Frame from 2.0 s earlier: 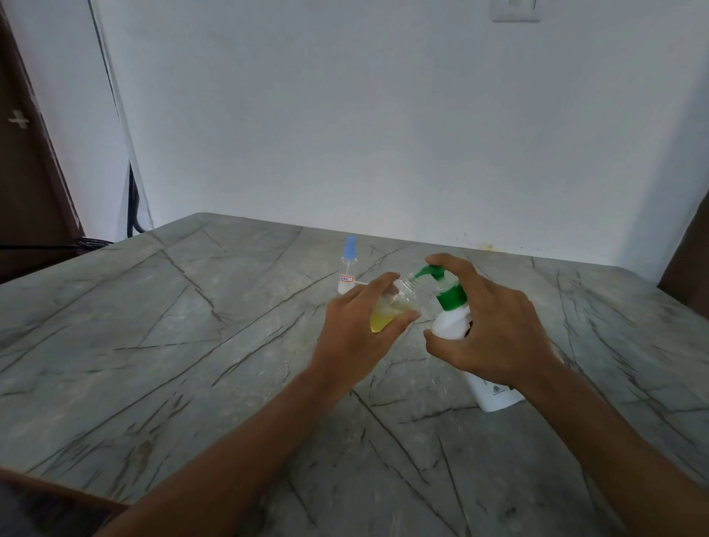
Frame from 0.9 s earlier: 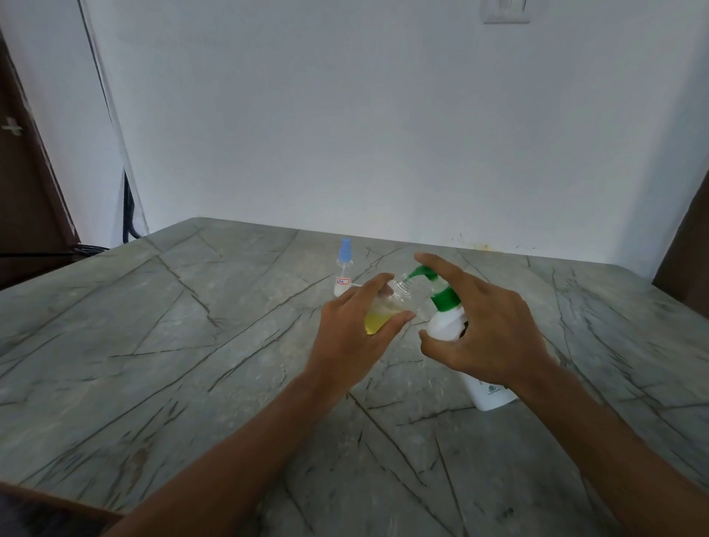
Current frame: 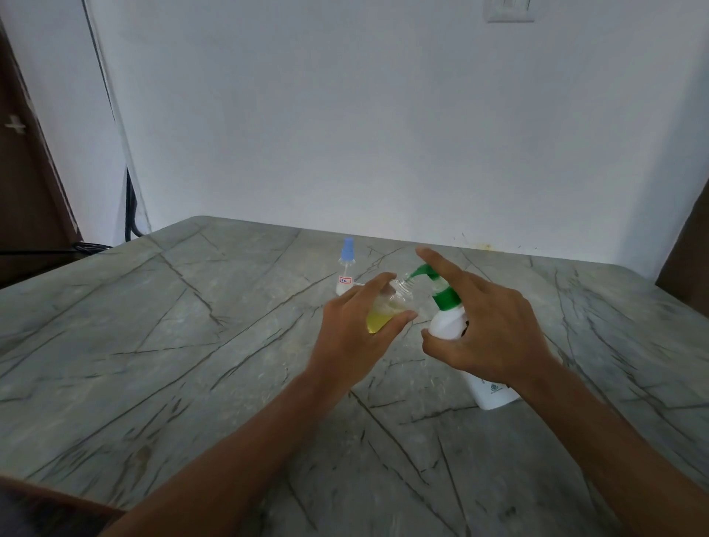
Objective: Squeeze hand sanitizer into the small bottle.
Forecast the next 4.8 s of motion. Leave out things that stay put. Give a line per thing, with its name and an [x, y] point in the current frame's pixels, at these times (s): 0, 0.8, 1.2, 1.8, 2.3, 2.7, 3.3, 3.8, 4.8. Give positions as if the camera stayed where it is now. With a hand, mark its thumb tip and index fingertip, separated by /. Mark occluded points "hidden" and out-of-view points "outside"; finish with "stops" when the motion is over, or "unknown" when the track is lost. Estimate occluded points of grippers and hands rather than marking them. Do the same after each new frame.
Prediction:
right hand: [422, 338]/[428, 249] [421, 336]/[430, 261] [418, 337]/[429, 258] [419, 337]/[431, 250] [419, 337]/[431, 264] [420, 337]/[431, 260] [417, 337]/[431, 265] [420, 335]/[432, 255] [422, 337]/[434, 262]

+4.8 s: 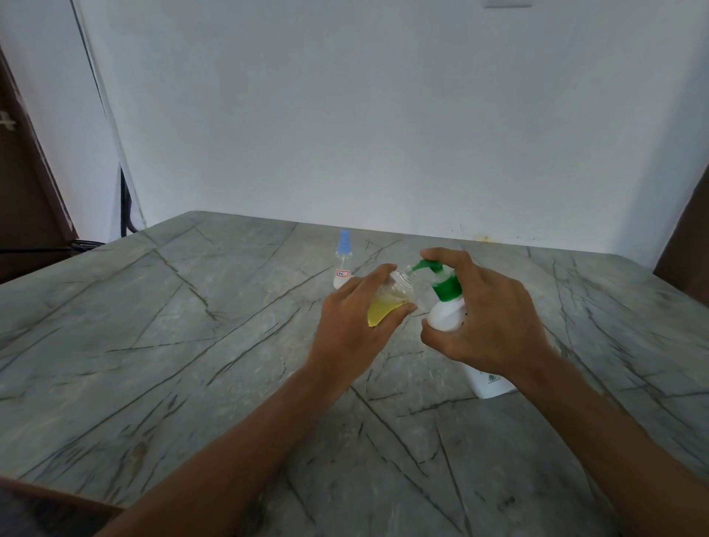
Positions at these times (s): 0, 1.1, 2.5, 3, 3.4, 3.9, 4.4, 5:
right hand: [420, 329]/[431, 252] [418, 327]/[428, 236] [419, 331]/[425, 249] [420, 329]/[430, 260] [420, 329]/[427, 248] [417, 329]/[431, 261] [420, 328]/[426, 247] [419, 326]/[431, 260]

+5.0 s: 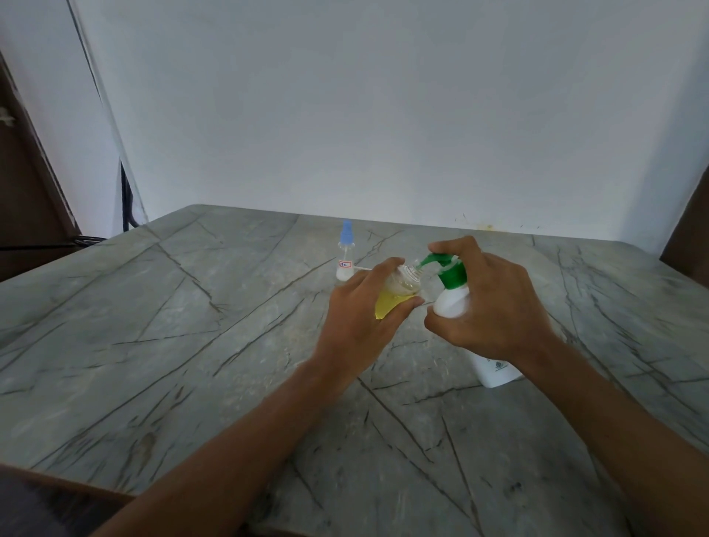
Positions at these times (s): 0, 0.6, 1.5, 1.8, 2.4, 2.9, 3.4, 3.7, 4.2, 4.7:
right hand: [423, 315]/[435, 249] [422, 316]/[428, 237] [423, 318]/[431, 236] [423, 316]/[435, 242] [421, 316]/[431, 226] [420, 316]/[433, 246] [419, 315]/[431, 229] [418, 316]/[430, 238] [421, 314]/[435, 248] [417, 315]/[432, 236]

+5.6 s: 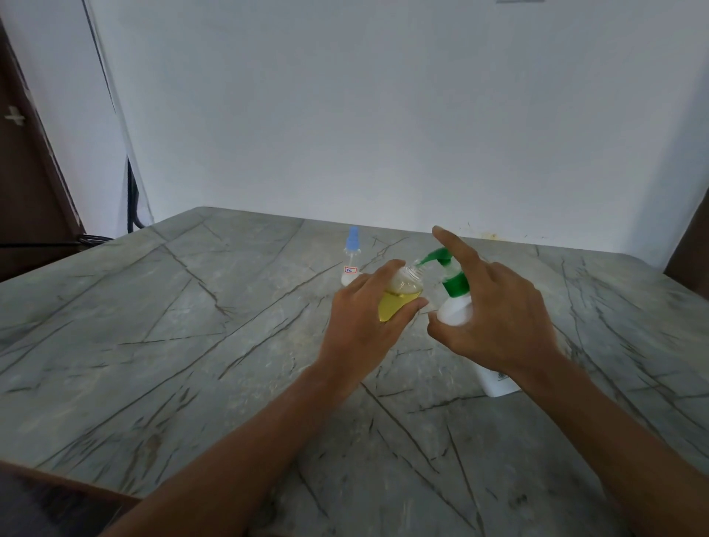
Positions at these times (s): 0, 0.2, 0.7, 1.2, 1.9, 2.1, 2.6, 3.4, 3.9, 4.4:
right hand: [425, 321]/[443, 231] [423, 323]/[440, 245] [424, 319]/[445, 256] [424, 320]/[438, 243] [424, 319]/[441, 252] [424, 321]/[437, 234] [422, 322]/[440, 250] [423, 324]/[441, 235] [425, 325]/[439, 253] [426, 324]/[438, 240]

